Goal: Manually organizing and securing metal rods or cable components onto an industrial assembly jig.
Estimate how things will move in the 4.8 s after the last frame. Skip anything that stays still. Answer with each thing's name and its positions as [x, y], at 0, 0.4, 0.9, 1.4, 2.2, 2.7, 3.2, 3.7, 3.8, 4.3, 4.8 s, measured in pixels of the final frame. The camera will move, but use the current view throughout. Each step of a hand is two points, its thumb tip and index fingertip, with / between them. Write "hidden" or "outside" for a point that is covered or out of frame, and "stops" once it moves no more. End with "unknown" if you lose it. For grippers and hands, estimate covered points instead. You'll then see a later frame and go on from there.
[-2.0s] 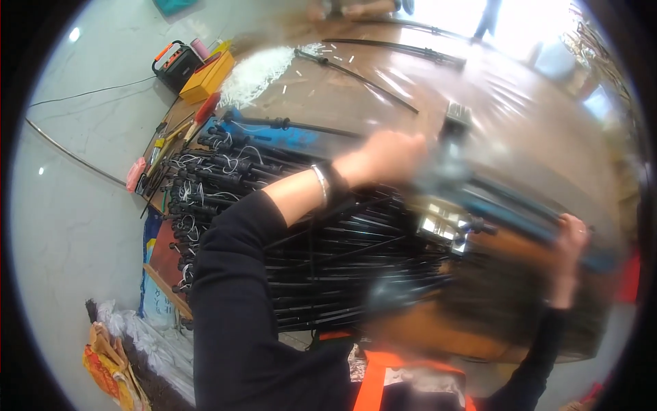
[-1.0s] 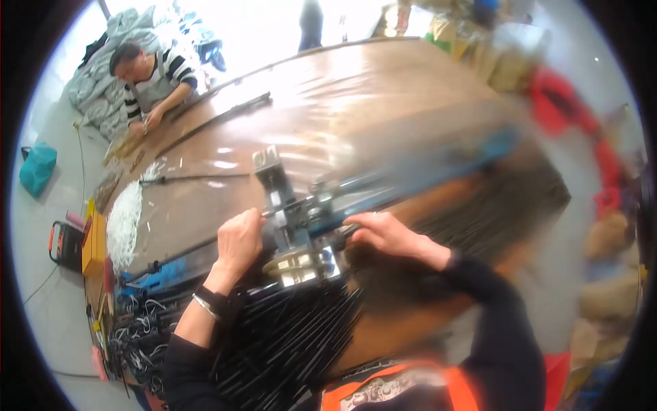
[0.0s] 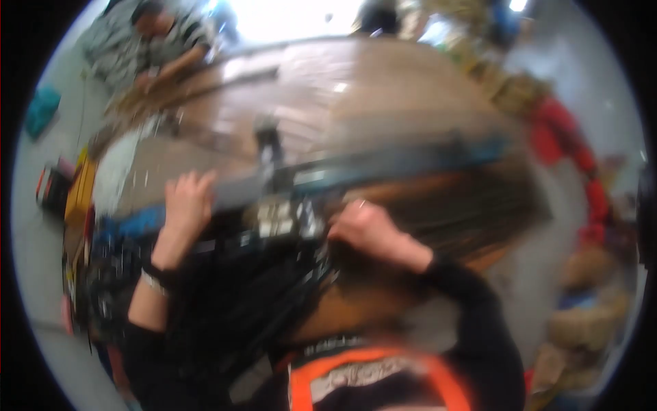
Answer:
black umbrella shaft: hidden hidden hidden [241, 304] [288, 186] [357, 169] [376, 171] [378, 177] [376, 177] [365, 181] [320, 162]
long thin coil spring: hidden hidden hidden hidden [399, 186] [442, 177] [459, 179] [477, 197] [471, 193] [454, 192] [415, 164]
left hand: [205, 196]/[211, 177] [231, 269]/[226, 271] [257, 277]/[258, 273] [287, 272]/[295, 263] [297, 200]/[322, 179] [379, 178]/[392, 164] [399, 178]/[412, 167] [399, 188]/[415, 175] [396, 189]/[413, 175] [389, 186]/[399, 176] [343, 164]/[363, 152]
right hand: [333, 231]/[335, 222] [331, 233]/[327, 227] [337, 231]/[334, 226] [338, 240]/[330, 236] [407, 200]/[419, 178] [452, 179]/[458, 164] [473, 169]/[478, 167] [488, 177]/[490, 181] [485, 178]/[486, 181] [460, 179]/[464, 176] [423, 183]/[423, 169]

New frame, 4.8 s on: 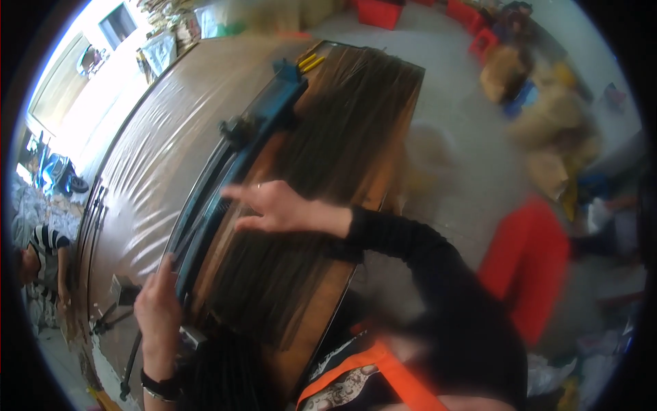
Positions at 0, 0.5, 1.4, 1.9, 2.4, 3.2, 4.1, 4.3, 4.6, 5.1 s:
black umbrella shaft: [152, 303] [148, 353] [161, 378] [172, 368] [99, 375] [137, 400] [148, 357] [147, 353] stops
long thin coil spring: [221, 200] [199, 261] [207, 300] [223, 291] [177, 218] [125, 321] [197, 225] [197, 219] hidden hidden
left hand: [169, 279]/[168, 256] [157, 335]/[152, 314] [172, 363]/[164, 348] [178, 360]/[173, 338] [100, 372]/[91, 363] [129, 402]/[121, 396] [150, 319]/[150, 324] stops
right hand: [243, 207]/[234, 193] [215, 266]/[209, 260] [209, 299]/[209, 290] [221, 293]/[205, 285] [211, 233]/[204, 224] [142, 308]/[142, 307] [219, 152]/[218, 150] [225, 152]/[219, 150] [209, 248]/[193, 247] [207, 289]/[198, 280]

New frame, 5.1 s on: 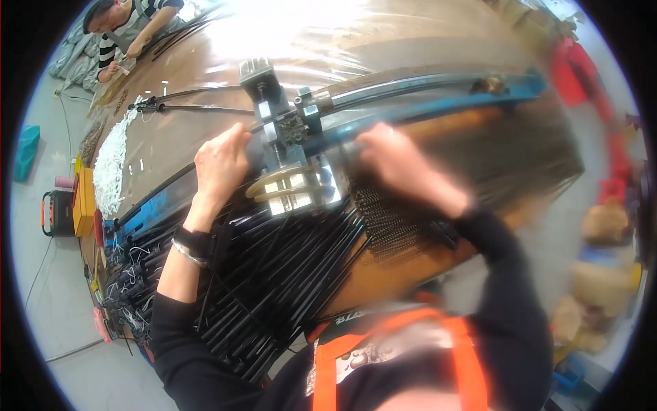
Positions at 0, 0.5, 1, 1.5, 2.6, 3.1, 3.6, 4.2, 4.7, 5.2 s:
black umbrella shaft: [195, 164] [158, 140] [163, 134] [169, 127] [169, 127] hidden hidden hidden hidden hidden
black umbrella shaft: hidden hidden [213, 254] [253, 270] [246, 152] [209, 173] [206, 184] [112, 169] [128, 201] [181, 164]
long thin coil spring: hidden hidden hidden hidden [409, 129] [384, 153] [359, 150] [337, 45] [167, 84] [358, 89]
left hand: [249, 135]/[245, 139] [198, 124]/[199, 122] [223, 233]/[215, 233] [295, 249]/[301, 238] [330, 137]/[359, 115] [277, 162]/[305, 131] [250, 173]/[272, 146] [110, 175]/[105, 150] [126, 210]/[120, 191] [225, 145]/[229, 135]
right hand: [365, 159]/[363, 143] [364, 173]/[364, 159] [372, 167]/[364, 155] [359, 213]/[348, 199] [436, 118]/[448, 97] [389, 159]/[390, 120] [360, 161]/[358, 124] [268, 100]/[263, 98] [234, 127]/[230, 122] [461, 74]/[460, 71]

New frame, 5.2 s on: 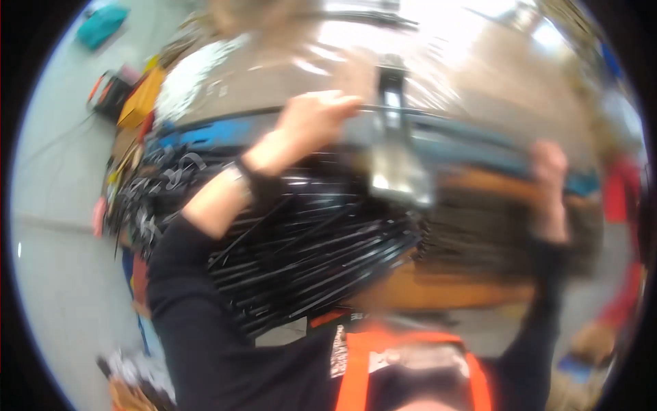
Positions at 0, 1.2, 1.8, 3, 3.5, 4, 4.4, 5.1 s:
black umbrella shaft: [272, 110] [282, 112] [292, 109] [312, 64] stops
black umbrella shaft: hidden hidden hidden [297, 248] [336, 247] [431, 152] [473, 138] [452, 109]
long thin coil spring: hidden hidden hidden hidden [447, 231] [498, 185] [530, 179] [528, 151]
left hand: [341, 112]/[348, 106] [356, 111]/[349, 113] [358, 106]/[353, 106] [328, 243]/[347, 222] [364, 246]/[388, 231] [450, 166]/[466, 163] [491, 162]/[503, 158] [464, 126]/[483, 118]
right hand: [536, 148]/[535, 146] [471, 183]/[475, 166] [436, 182]/[437, 167] [428, 215]/[427, 209] [444, 231]/[442, 217] [502, 190]/[511, 169] [541, 188]/[548, 178] [519, 187]/[531, 166]

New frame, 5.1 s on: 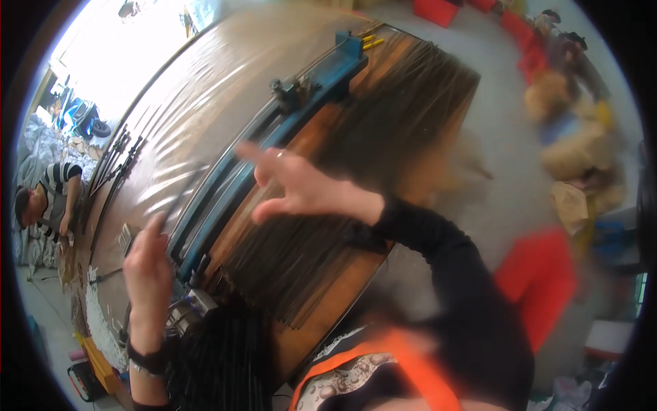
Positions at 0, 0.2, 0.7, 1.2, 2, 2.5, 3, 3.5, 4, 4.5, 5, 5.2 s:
black umbrella shaft: [142, 257] [125, 309] [154, 343] [145, 337] [114, 368] [125, 364] [131, 364] [141, 325] [142, 319] [145, 320] [110, 306] [111, 302]
long thin coil spring: [226, 156] [240, 193] [211, 260] [207, 264] [129, 215] [87, 263] [172, 226] [225, 180] hidden hidden hidden hidden
left hand: [164, 240]/[162, 218] [137, 287]/[131, 263] [165, 334]/[158, 311] [155, 335]/[151, 316] [111, 369]/[106, 364] [119, 361]/[115, 357] [127, 355]/[121, 349] [157, 285]/[154, 291] [154, 283]/[155, 285] [151, 285]/[151, 291] [122, 292]/[121, 292] [143, 332]/[142, 335]
right hand: [258, 186]/[247, 155] [264, 195]/[255, 191] [210, 271]/[200, 257] [211, 262]/[195, 242] [144, 277]/[141, 273] [143, 278]/[142, 273] [196, 182]/[192, 188] [266, 114]/[265, 112] [230, 197]/[212, 196] [225, 257]/[215, 247] [242, 264]/[234, 254] [236, 265]/[231, 255]

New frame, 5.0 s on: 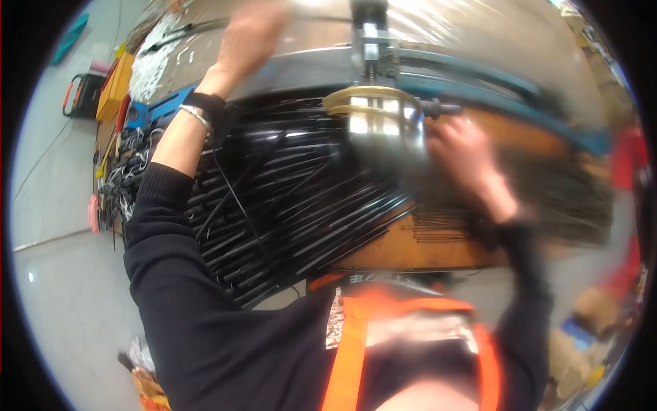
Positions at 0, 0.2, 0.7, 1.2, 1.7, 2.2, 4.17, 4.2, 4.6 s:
black umbrella shaft: [228, 23] [233, 21] [248, 16] [262, 12] stops
black umbrella shaft: hidden hidden [261, 219] [296, 201] [338, 153] [397, 71] [147, 98] [148, 100] [173, 88]
long thin coil spring: hidden hidden hidden hidden [480, 158] [496, 110] outside outside [421, 41]
left hand: [284, 18]/[281, 18] [257, 72]/[248, 73] [304, 203]/[310, 186] [337, 196]/[356, 171] [393, 166]/[418, 150] [442, 92]/[467, 85] [158, 87]/[155, 74] [160, 88]/[158, 76] [191, 79]/[191, 68]
right hand: [434, 142]/[439, 129] [438, 139]/[446, 129] [433, 142]/[438, 138] [424, 170]/[423, 166] [485, 163]/[506, 139] [512, 128]/[527, 108] [349, 42]/[342, 24] [342, 44]/[337, 28] [468, 55]/[466, 55]

